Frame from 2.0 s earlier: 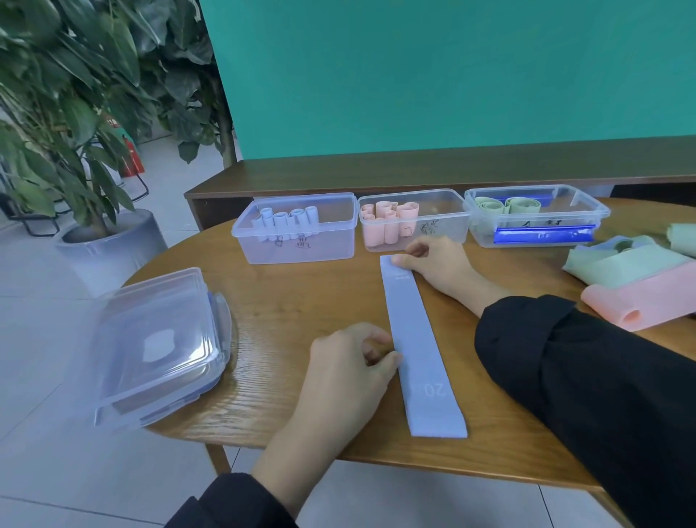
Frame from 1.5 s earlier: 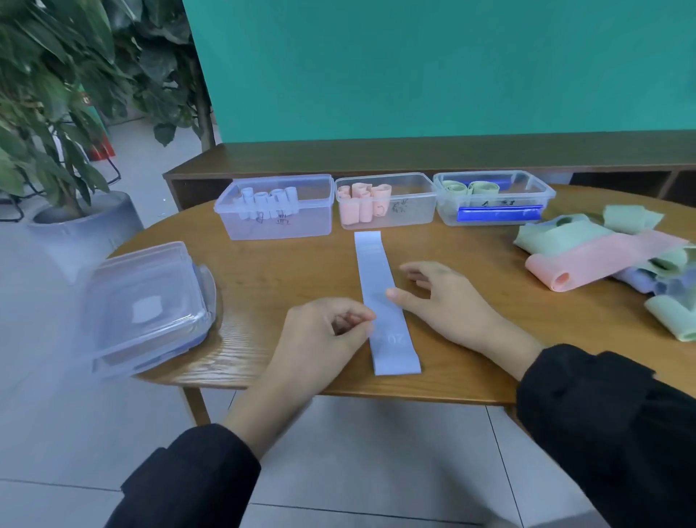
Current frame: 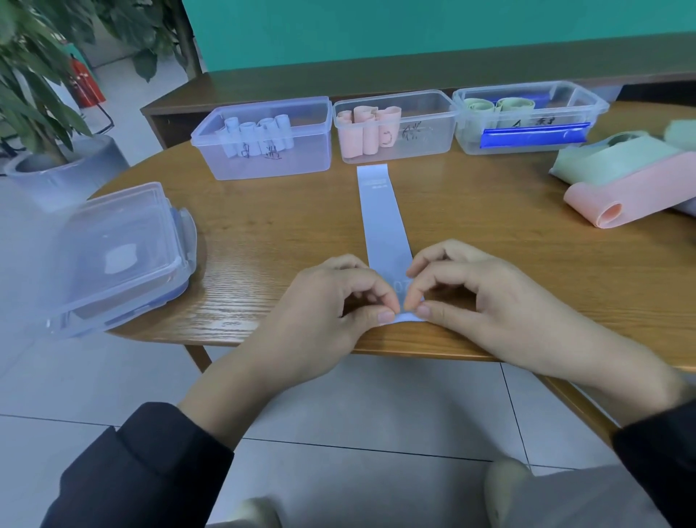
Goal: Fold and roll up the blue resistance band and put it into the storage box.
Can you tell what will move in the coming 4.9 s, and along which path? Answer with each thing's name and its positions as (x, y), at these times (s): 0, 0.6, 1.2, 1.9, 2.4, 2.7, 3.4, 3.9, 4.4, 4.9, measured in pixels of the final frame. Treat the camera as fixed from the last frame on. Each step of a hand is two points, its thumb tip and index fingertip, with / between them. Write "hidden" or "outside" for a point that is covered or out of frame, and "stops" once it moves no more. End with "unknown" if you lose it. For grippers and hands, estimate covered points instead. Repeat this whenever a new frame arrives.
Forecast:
blue resistance band: (386, 237) (387, 238) (384, 236) (388, 228) (381, 224) (381, 221) stops
left hand: (386, 313)/(394, 315) (391, 318)/(391, 316) (380, 297)/(394, 305) (399, 316)/(386, 291) (395, 296)/(377, 254) (389, 307)/(384, 283) (392, 301)/(384, 279) (410, 299)/(388, 244) (400, 303)/(388, 246) (402, 295)/(391, 234)
right hand: (417, 314)/(409, 313) (418, 324)/(417, 321) (414, 305)/(422, 303) (422, 275)/(421, 278) (413, 310)/(391, 269) (413, 311)/(392, 265) (420, 269)/(384, 246) (409, 244)/(392, 230) (398, 221)/(380, 204) (382, 191)/(377, 176)

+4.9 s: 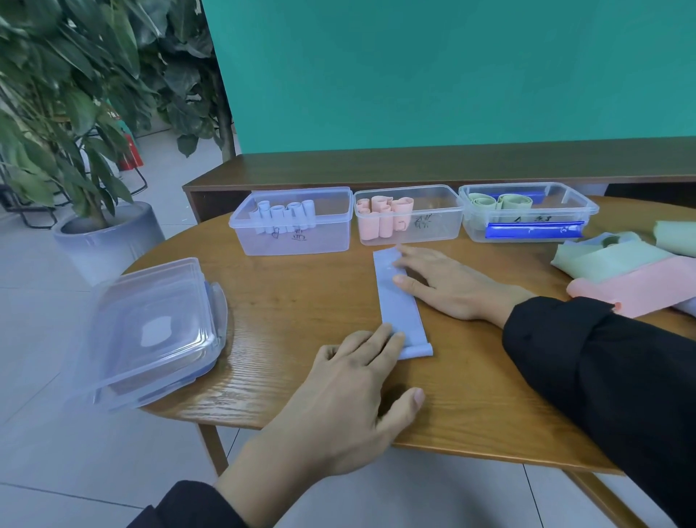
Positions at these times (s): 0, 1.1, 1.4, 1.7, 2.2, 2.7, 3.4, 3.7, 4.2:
blue resistance band: (399, 305) (400, 303) (400, 301) (400, 301) (401, 297) (400, 326) (394, 340) (397, 335) (398, 323)
left hand: (420, 387)/(408, 323) (404, 347)/(403, 335) (401, 344)/(405, 328) (382, 353)/(419, 320) (409, 347)/(409, 338) (396, 383)/(406, 391) (377, 399)/(399, 387) (430, 422)/(399, 373) (436, 362)/(386, 313)
right hand: (398, 278)/(392, 260) (394, 254)/(389, 256) (394, 251)/(390, 253) (394, 250)/(390, 252) (396, 247)/(392, 247) (394, 255)/(390, 256) (391, 279)/(388, 279) stops

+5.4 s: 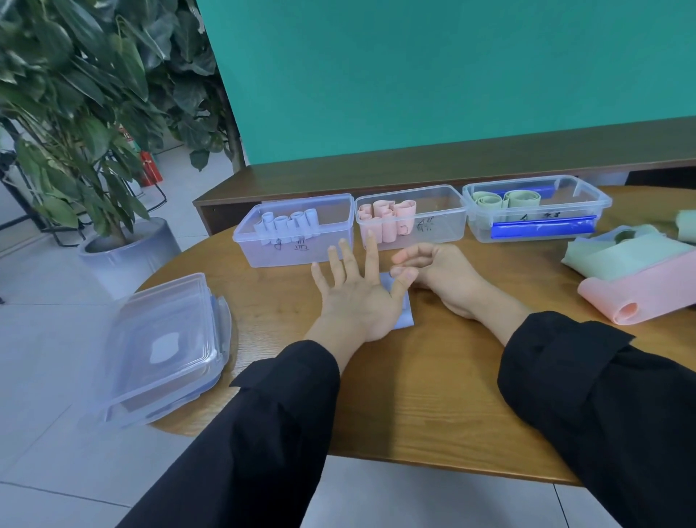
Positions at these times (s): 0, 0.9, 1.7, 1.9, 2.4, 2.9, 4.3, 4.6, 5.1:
blue resistance band: (403, 311) (392, 304) (385, 293) (392, 291) (387, 278) (377, 279) (278, 245) (315, 187) (325, 208)
left hand: (409, 269)/(369, 232) (389, 234)/(361, 206) (374, 242)/(363, 260) (387, 278)/(380, 282) (375, 284)/(376, 289) (372, 281)/(370, 292) (275, 250)/(277, 242) (280, 252)/(259, 230) (270, 254)/(264, 240)
right hand: (396, 275)/(396, 263) (390, 300)/(385, 270) (384, 279)/(388, 284) (386, 274)/(389, 280) (384, 284)/(384, 274) (385, 282)/(378, 273) (288, 242)/(290, 239) (318, 185)/(326, 180) (325, 207)/(331, 199)

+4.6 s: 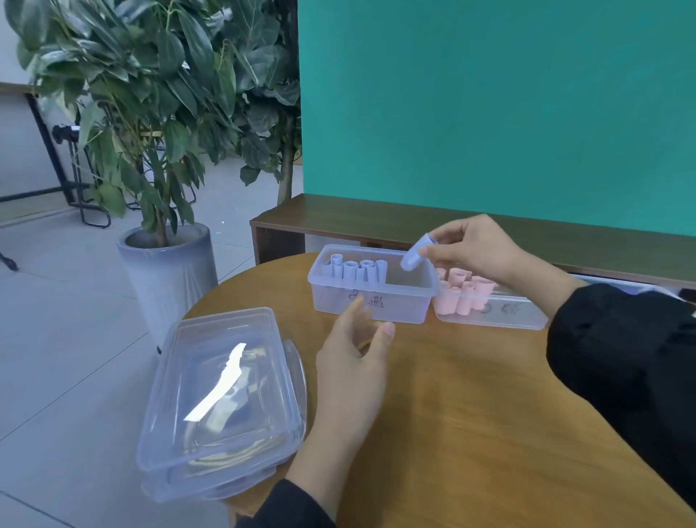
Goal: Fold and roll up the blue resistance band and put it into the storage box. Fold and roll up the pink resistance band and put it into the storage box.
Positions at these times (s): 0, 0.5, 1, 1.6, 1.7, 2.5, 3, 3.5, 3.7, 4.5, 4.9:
blue resistance band: (418, 251) (401, 265) (394, 273) stops
left hand: (391, 321)/(366, 289) (366, 314)/(364, 299) (380, 316)/(378, 299) (387, 318)/(382, 302) (388, 318)/(383, 302) (389, 321)/(387, 306) (394, 323)/(384, 306) (586, 432)/(570, 397) (672, 480)/(655, 437) (685, 460)/(665, 420) (674, 454)/(658, 418)
right hand: (424, 251)/(428, 246) (402, 264)/(407, 256) (392, 270)/(403, 263) (390, 264)/(404, 261) (389, 265)/(402, 258) (404, 265)/(406, 254) (435, 265)/(439, 261) (679, 454)/(674, 446) outside outside outside

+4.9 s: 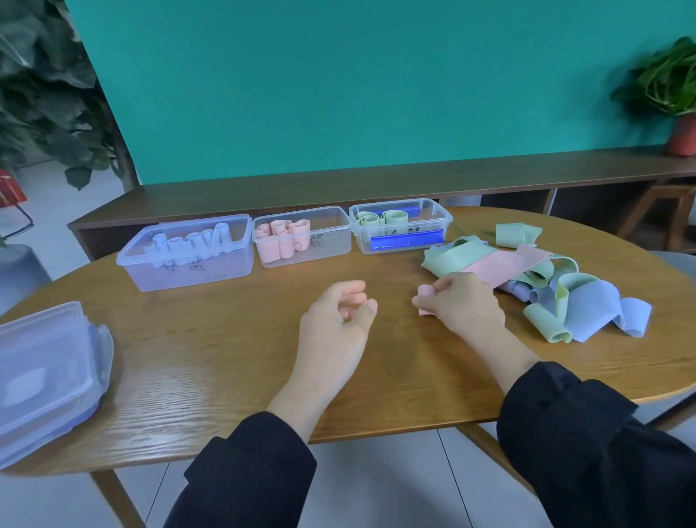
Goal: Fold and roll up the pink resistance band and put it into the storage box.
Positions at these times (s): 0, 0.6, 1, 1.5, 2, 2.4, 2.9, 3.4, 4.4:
pink resistance band: (495, 268) (360, 307) (318, 339) (255, 297) (229, 305) (266, 307) (274, 319) (273, 345) (256, 352)
left hand: (370, 300)/(366, 281) (329, 292)/(329, 273) (308, 299)/(308, 301) (220, 250)/(226, 259) (193, 277)/(203, 292) (235, 328)/(243, 340) (292, 359)/(287, 372) (279, 413)/(272, 408) (262, 412)/(265, 409)
right hand: (420, 296)/(429, 300) (330, 320)/(336, 269) (295, 331)/(305, 277) (280, 289)/(288, 298) (281, 264)/(272, 290) (279, 262)/(278, 265) (275, 279)/(264, 268) (298, 314)/(297, 299) (297, 406)/(286, 394)

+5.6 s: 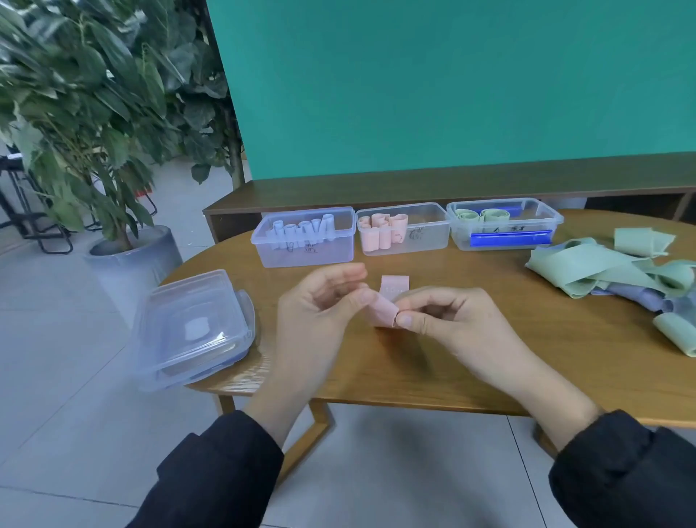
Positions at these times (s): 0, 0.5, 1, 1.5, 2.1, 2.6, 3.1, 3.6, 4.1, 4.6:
pink resistance band: (388, 302) (397, 300) (398, 314) (445, 355) (459, 335) (444, 263) (448, 246) (465, 252) (396, 270) (439, 308)
left hand: (368, 293)/(362, 270) (403, 193)/(389, 142) (430, 160)/(411, 105) (409, 182)/(428, 100) (402, 205)/(422, 177) (414, 193)/(410, 206) (413, 219)/(407, 247) (456, 225)/(478, 179) (423, 148)/(432, 88) (419, 123)/(404, 110)
right hand: (399, 322)/(394, 317) (385, 228)/(406, 199) (374, 207)/(426, 200) (410, 224)/(458, 203) (421, 222)/(426, 214) (435, 204)/(458, 251) (466, 191)/(451, 220) (472, 180)/(468, 217) (479, 115)/(453, 136) (430, 131)/(432, 138)

